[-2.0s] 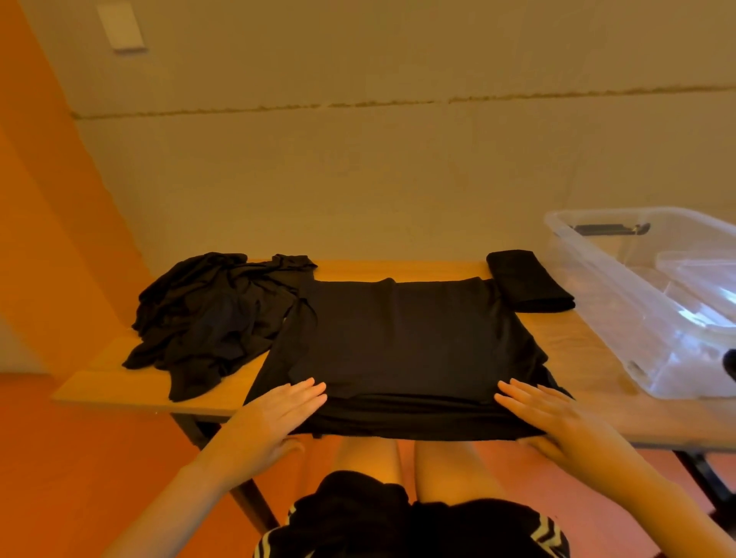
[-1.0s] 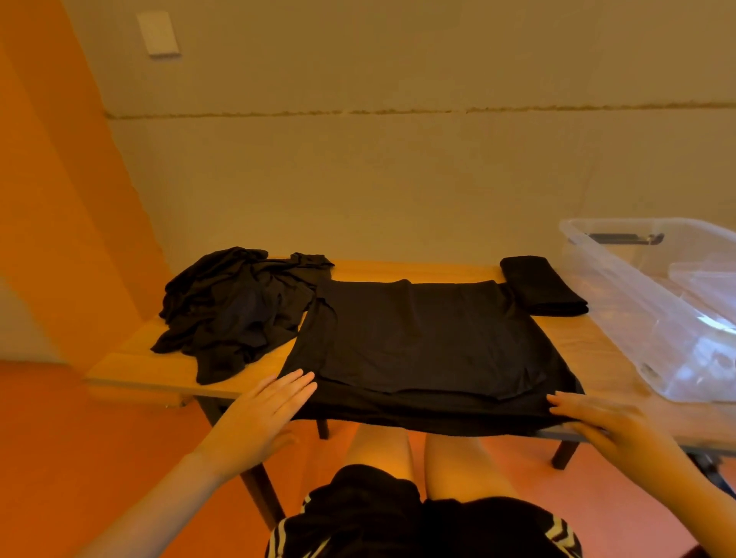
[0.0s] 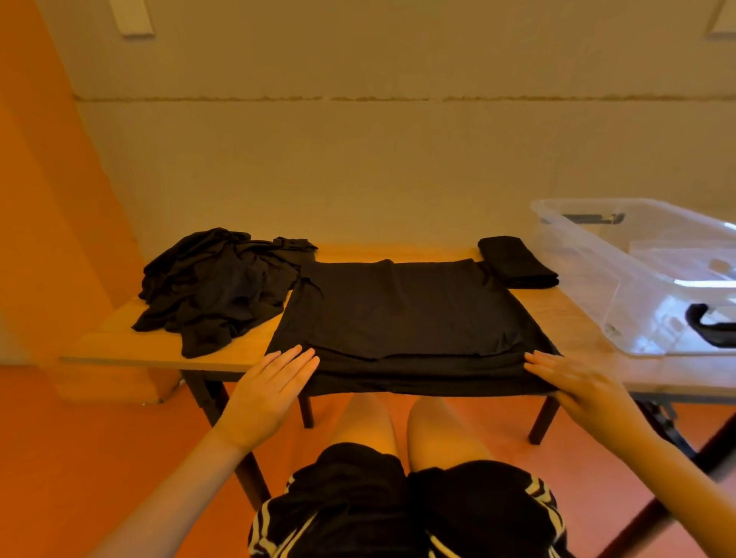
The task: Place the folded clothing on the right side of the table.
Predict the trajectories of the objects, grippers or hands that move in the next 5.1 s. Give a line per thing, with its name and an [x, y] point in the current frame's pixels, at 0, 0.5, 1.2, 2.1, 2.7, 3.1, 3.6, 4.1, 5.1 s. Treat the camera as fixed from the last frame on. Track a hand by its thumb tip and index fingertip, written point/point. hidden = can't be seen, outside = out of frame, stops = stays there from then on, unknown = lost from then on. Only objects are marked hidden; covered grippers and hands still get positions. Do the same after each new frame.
left hand: [289, 378]/[313, 358] [273, 344]/[281, 353] [273, 353]/[290, 321] [247, 314]/[258, 330] [263, 259]/[271, 282] [334, 282]/[326, 266] [373, 303]/[355, 288] [301, 293]/[294, 286] [385, 297]/[373, 277]
right hand: [554, 405]/[526, 365] [555, 337]/[544, 336] [556, 319]/[552, 316] [583, 310]/[564, 310] [550, 272]/[544, 275] [492, 273]/[492, 263] [473, 298]/[466, 287] [516, 297]/[521, 305] [432, 286]/[428, 268]

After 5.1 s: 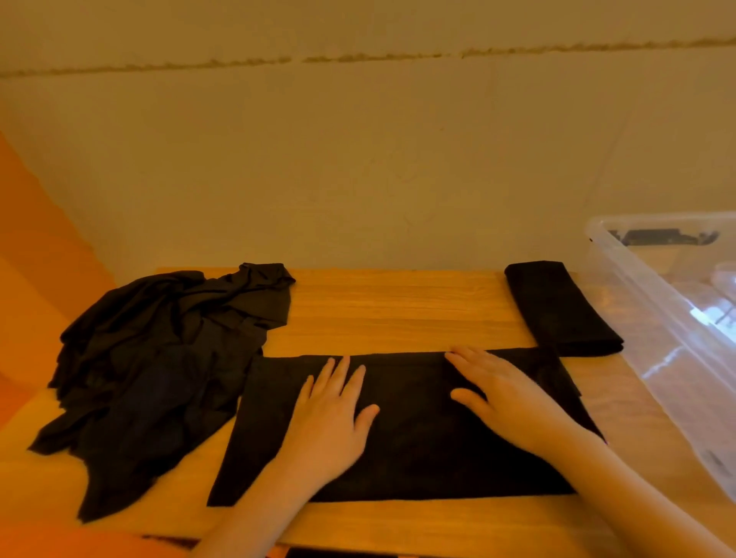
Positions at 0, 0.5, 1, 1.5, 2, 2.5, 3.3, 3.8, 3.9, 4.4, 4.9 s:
black T-shirt: [408, 428] [427, 429] [439, 388] [422, 375] [424, 380] [419, 365] [424, 390] [424, 421] [430, 425] [468, 507] [460, 450]
left hand: [379, 393]/[365, 349] [369, 394]/[345, 345] [387, 353]/[352, 321] [381, 321]/[348, 299] [398, 319]/[377, 289] [444, 407]/[427, 354] [528, 526]/[521, 450] [450, 551]/[431, 480] [419, 557]/[411, 513] [370, 500]/[401, 494] [373, 349]/[394, 347]
right hand: [447, 385]/[440, 339] [516, 399]/[535, 353] [520, 406]/[491, 352] [507, 412]/[486, 354] [441, 351]/[440, 315] [483, 401]/[474, 359] [536, 543]/[495, 446] outside/[482, 489] outside/[499, 522] [583, 529]/[573, 523] [551, 374]/[536, 369]

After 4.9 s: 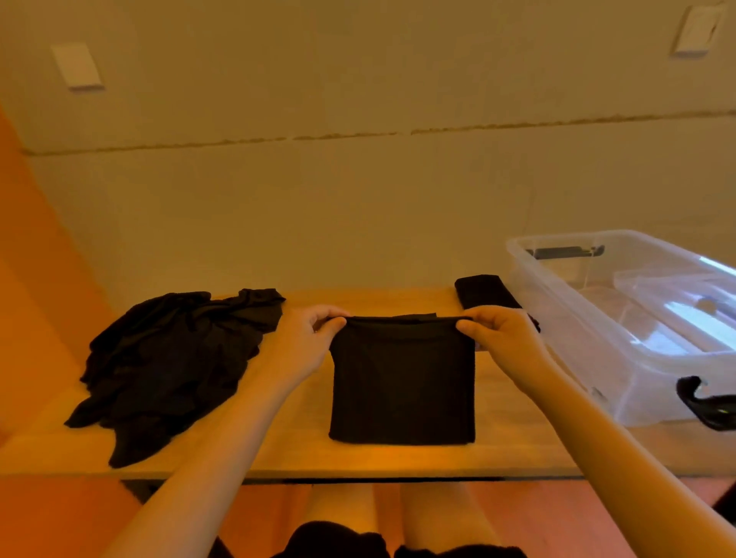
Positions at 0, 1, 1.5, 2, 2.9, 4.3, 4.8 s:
black T-shirt: [403, 379] [400, 358] [392, 358] [393, 349] [393, 348] [388, 338] [389, 338]
left hand: [340, 312]/[354, 310] [388, 313]/[386, 300] [376, 322]/[355, 304] [351, 337]/[335, 326] [353, 350]/[344, 344] [403, 389]/[396, 343] [365, 370]/[370, 361]
right hand: [460, 321]/[449, 318] [398, 313]/[393, 301] [401, 322]/[418, 299] [435, 344]/[441, 338] [441, 346]/[442, 341] [410, 376]/[402, 341] [433, 373]/[419, 356]

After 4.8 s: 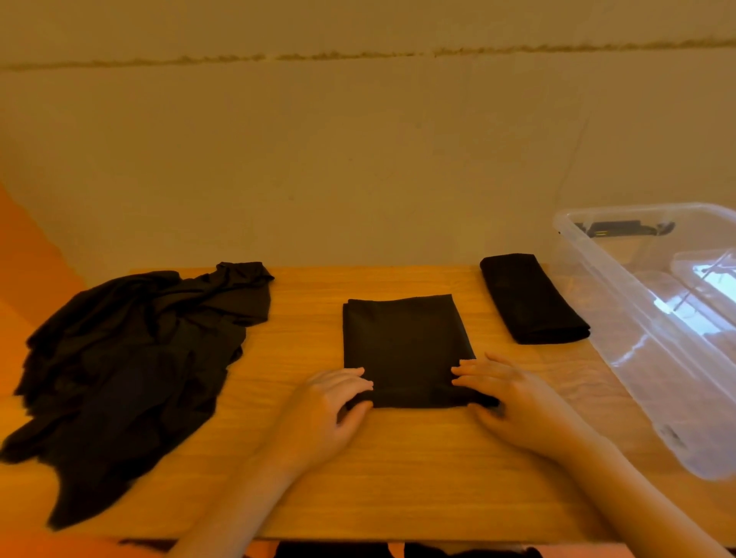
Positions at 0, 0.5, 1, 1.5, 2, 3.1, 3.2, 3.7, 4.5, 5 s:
black T-shirt: [407, 351] [403, 321] [400, 320] [400, 315] [397, 315] [395, 321] [395, 325] [401, 336] [406, 346] [417, 371]
left hand: [378, 399]/[383, 380] [359, 278]/[358, 280] [349, 294]/[337, 279] [359, 302]/[337, 294] [356, 300]/[349, 292] [349, 291]/[341, 285] [344, 282]/[334, 283] [380, 297]/[359, 304] [401, 285]/[400, 288] [370, 309]/[368, 303]
right hand: [464, 402]/[444, 373] [446, 300]/[448, 288] [448, 291]/[453, 279] [424, 330]/[450, 296] [419, 318]/[425, 283] [421, 309]/[421, 285] [424, 323]/[428, 295] [401, 343]/[403, 311] [418, 333]/[406, 325] [398, 319]/[404, 308]

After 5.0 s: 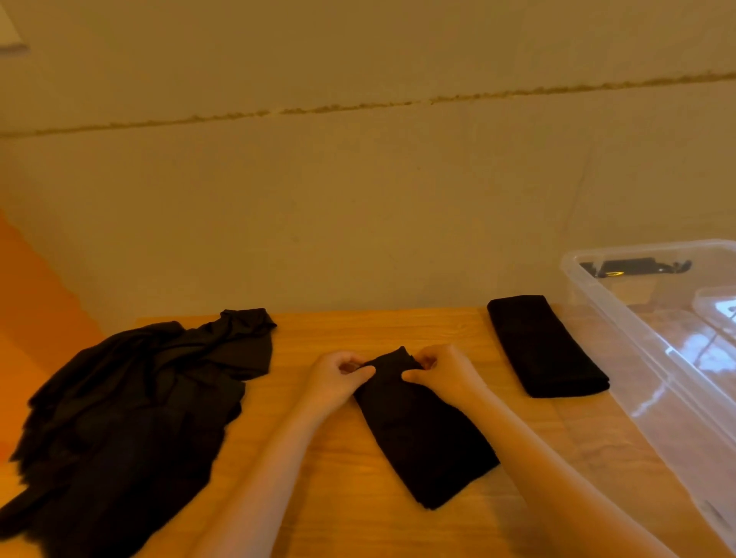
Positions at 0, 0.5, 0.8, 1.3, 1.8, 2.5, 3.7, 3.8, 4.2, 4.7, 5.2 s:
black T-shirt: [423, 428] [417, 412] [423, 410] [423, 418] [419, 413] [451, 364] [556, 320] [555, 316] [554, 318] [548, 327] [517, 300]
left hand: [372, 361]/[370, 354] [383, 348]/[386, 348] [393, 370]/[396, 354] [394, 357]/[381, 352] [391, 356]/[364, 355] [428, 320]/[441, 306] [545, 309]/[539, 283] [542, 325]/[531, 292] [538, 332]/[538, 301] [531, 325]/[531, 297] [248, 334]/[229, 298]
right hand: [402, 371]/[408, 357] [408, 352]/[409, 345] [417, 351]/[416, 345] [425, 361]/[437, 353] [426, 420]/[423, 364] [451, 397]/[445, 368] [550, 352]/[559, 337] [538, 337]/[556, 323] [533, 326]/[557, 316] unknown

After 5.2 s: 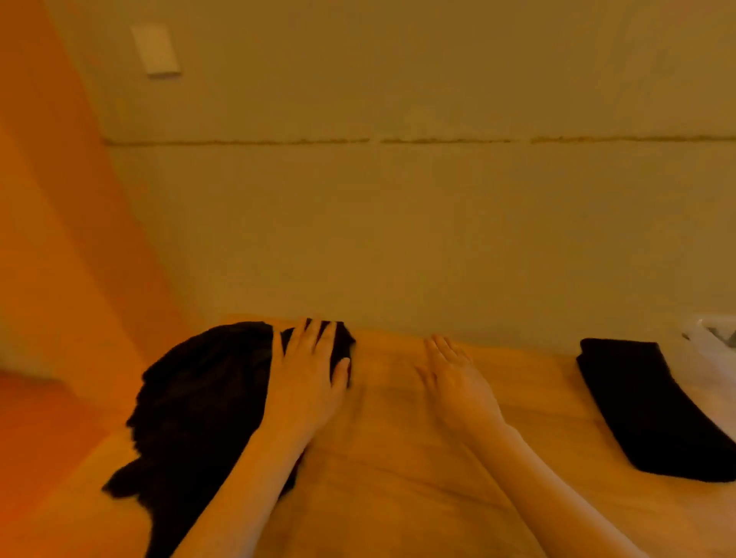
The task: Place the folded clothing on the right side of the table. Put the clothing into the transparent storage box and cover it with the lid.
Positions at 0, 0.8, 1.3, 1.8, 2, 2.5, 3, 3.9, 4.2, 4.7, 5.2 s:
black T-shirt: hidden [226, 427] [205, 408] [204, 347] [252, 337] [459, 263] [534, 256] [471, 244] [460, 258] [522, 288] [504, 282]
left hand: [346, 350]/[330, 312] [204, 391]/[199, 361] [178, 323]/[188, 330] [221, 193]/[228, 208] [280, 185]/[282, 207] [429, 105]/[438, 124] [499, 132]/[493, 145] [329, 53]/[341, 70] [324, 89]/[335, 103] [511, 122]/[500, 123] [545, 125]/[549, 140]
right hand: [415, 354]/[425, 332] [203, 358]/[200, 317] [221, 304]/[216, 311] [240, 215]/[231, 224] [291, 142]/[272, 159] [448, 124]/[453, 136] [602, 88]/[595, 117] [606, 155]/[609, 169] [612, 157]/[609, 172] [527, 127]/[542, 150] [525, 148]/[528, 144]

